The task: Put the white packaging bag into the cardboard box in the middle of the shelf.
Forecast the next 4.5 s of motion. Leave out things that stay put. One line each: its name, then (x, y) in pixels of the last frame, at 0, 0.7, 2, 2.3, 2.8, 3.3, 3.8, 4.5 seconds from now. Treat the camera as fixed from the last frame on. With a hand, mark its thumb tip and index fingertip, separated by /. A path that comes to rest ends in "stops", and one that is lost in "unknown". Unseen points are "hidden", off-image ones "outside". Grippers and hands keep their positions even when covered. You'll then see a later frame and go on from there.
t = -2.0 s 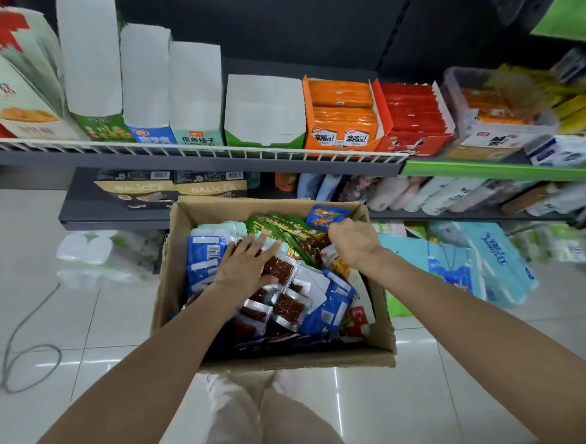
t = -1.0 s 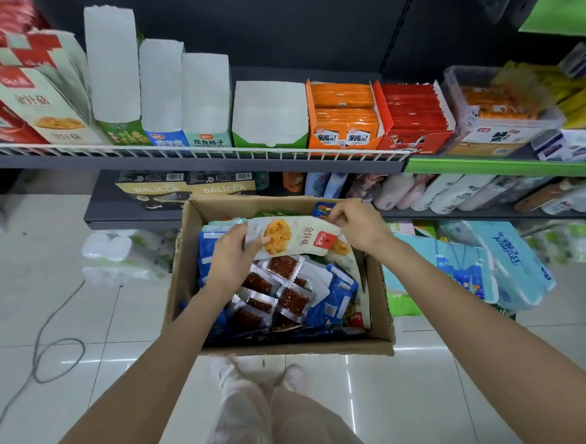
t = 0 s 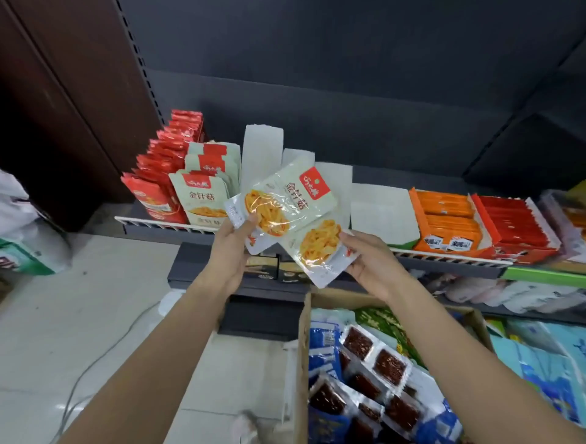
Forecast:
white enoki mushroom snack pouches: (295, 220) (267, 158) (211, 159) (209, 156) (209, 163) stops
white enoki mushroom snack pouches: (493, 429) (493, 429) (493, 429) (493, 429) (493, 429) (493, 429) (490, 409) (446, 338)
left hand: (257, 217)/(260, 207) (243, 187)/(221, 172) (190, 175)/(201, 160) (193, 178)/(204, 165) (248, 198)/(253, 198) (386, 351)/(384, 320) (390, 372)/(382, 339) (416, 329)/(404, 320)
right hand: (338, 234)/(327, 232) (256, 178)/(264, 164) (212, 161)/(213, 159) (210, 177)/(211, 179) (281, 196)/(268, 191) (428, 350)/(423, 349) (450, 350)/(447, 353) (439, 355)/(428, 331)

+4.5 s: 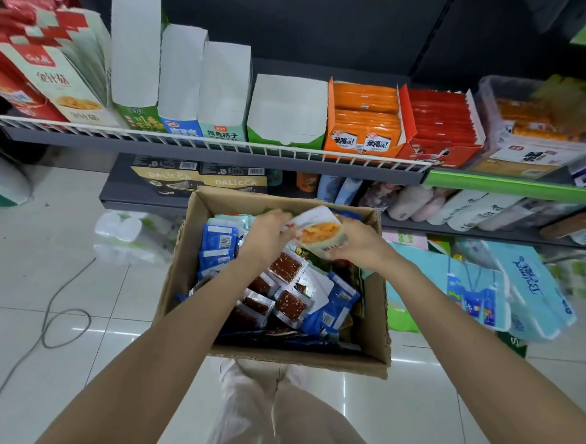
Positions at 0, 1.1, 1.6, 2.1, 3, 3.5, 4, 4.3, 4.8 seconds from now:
white enoki mushroom snack pouches: (318, 231) (78, 42) outside outside (62, 32) (55, 37) stops
left hand: (301, 227)/(296, 221) (59, 50)/(71, 62) (47, 50)/(44, 14) (13, 54)/(45, 40) (16, 48)/(30, 18) (29, 42)/(39, 22) (223, 198)/(232, 187) (260, 299)/(257, 246) (254, 314)/(257, 250)
right hand: (323, 252)/(319, 231) (114, 55)/(117, 43) outside outside (80, 35)/(91, 46) outside/(77, 17) (260, 200)/(259, 212) (298, 278)/(309, 259) (308, 293)/(317, 267)

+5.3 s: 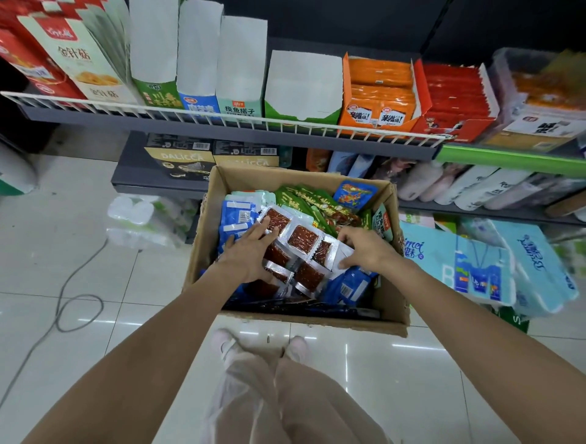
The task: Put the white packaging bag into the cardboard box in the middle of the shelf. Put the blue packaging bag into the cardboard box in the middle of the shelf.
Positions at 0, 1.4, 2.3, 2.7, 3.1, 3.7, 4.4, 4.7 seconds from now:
blue konjac snack packets: (342, 271) (239, 124) (169, 30) outside outside (208, 33) (206, 29) (205, 27)
left hand: (276, 281)/(277, 225) (247, 125)/(252, 114) (137, 5)/(154, 30) outside outside outside outside outside
right hand: (337, 265)/(339, 248) (234, 98)/(237, 110) (155, 1)/outside outside outside (206, 5)/outside outside (214, 8)/(208, 8)

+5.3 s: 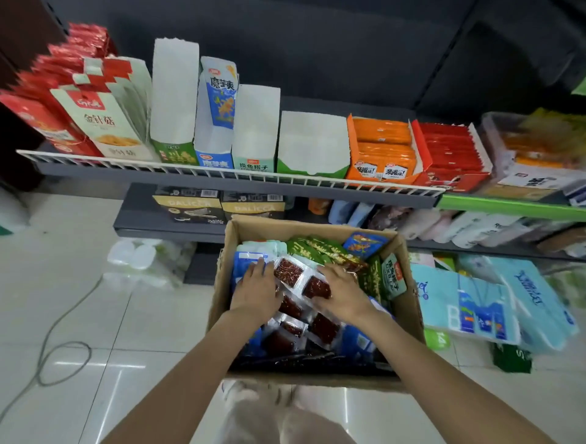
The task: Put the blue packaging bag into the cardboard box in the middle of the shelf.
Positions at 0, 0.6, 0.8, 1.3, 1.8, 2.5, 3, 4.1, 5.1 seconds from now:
blue konjac snack packets: (247, 266) (253, 266) (260, 270) (266, 278) (312, 188) (207, 73) (224, 70) (221, 98) (220, 97)
left hand: (281, 287)/(272, 257) (263, 279)/(243, 249) (268, 286)/(251, 245) (267, 258)/(265, 256) (325, 210)/(310, 204) (192, 92)/(175, 80) (172, 38)/(187, 22) (181, 44)/(192, 29) (314, 299)/(303, 254)
right hand: (311, 297)/(318, 264) (317, 301)/(317, 260) (329, 299)/(317, 263) (327, 301)/(315, 264) (319, 176)/(303, 184) (195, 54)/(194, 49) (209, 52)/(212, 47) (219, 57)/(216, 47) (320, 296)/(322, 262)

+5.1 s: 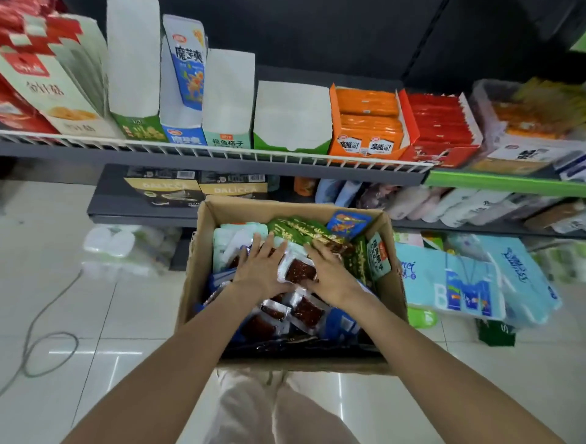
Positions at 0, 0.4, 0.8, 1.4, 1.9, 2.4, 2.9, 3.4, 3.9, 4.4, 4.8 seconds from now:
blue konjac snack packets: (348, 224) (347, 224) (282, 243) (295, 279) (283, 238) (250, 126) (209, 45) (200, 83) (196, 72) (189, 73) (189, 73)
blue konjac snack packets: hidden hidden hidden hidden hidden hidden hidden hidden hidden (204, 264) (242, 264)
left hand: (296, 281)/(284, 236) (296, 282)/(285, 236) (245, 255)/(253, 237) (235, 327)/(223, 315) (251, 197)/(244, 208) (193, 103)/(195, 119) (129, 24)/(131, 2) (154, 18)/(184, 12) (157, 15)/outside (214, 162)/(221, 153) (232, 276)/(243, 261)
right hand: (302, 279)/(305, 244) (342, 232)/(362, 223) (287, 241)/(294, 239) (288, 262)/(293, 267) (294, 202)/(283, 204) (309, 78)/(260, 100) (192, 33)/(199, 38) (193, 53)/(190, 43) (193, 32)/(193, 25) (236, 186)/(220, 178) (282, 286)/(281, 254)

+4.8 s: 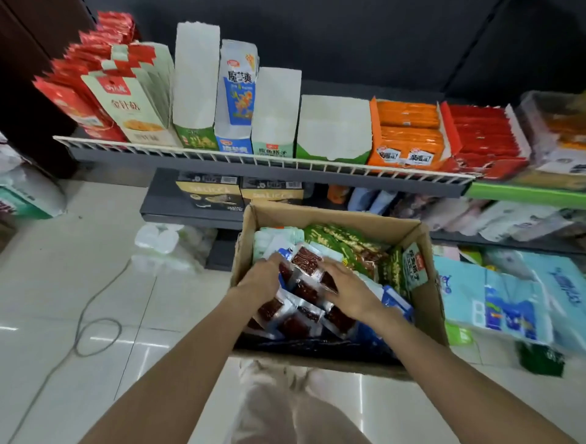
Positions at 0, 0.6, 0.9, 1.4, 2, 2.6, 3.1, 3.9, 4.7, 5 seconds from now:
blue konjac snack packets: (282, 265) (288, 280) (290, 279) (294, 273) (314, 259) (306, 237) (244, 168) (201, 15) (201, 53) (196, 51)
left hand: (271, 276)/(281, 263) (278, 257)/(278, 259) (287, 254)/(280, 253) (296, 235)/(281, 246) (300, 274)/(285, 244) (268, 216)/(275, 224) (223, 141)/(216, 133) (212, 65)/(206, 35) (226, 90)/(222, 82) (208, 62)/(211, 57)
right hand: (318, 289)/(317, 258) (315, 279)/(318, 265) (316, 270)/(319, 265) (318, 267)/(320, 267) (331, 254)/(343, 270) (330, 216)/(324, 225) (273, 174)/(266, 171) (238, 37)/(243, 26) (239, 54)/(234, 35) (232, 55)/(233, 49)

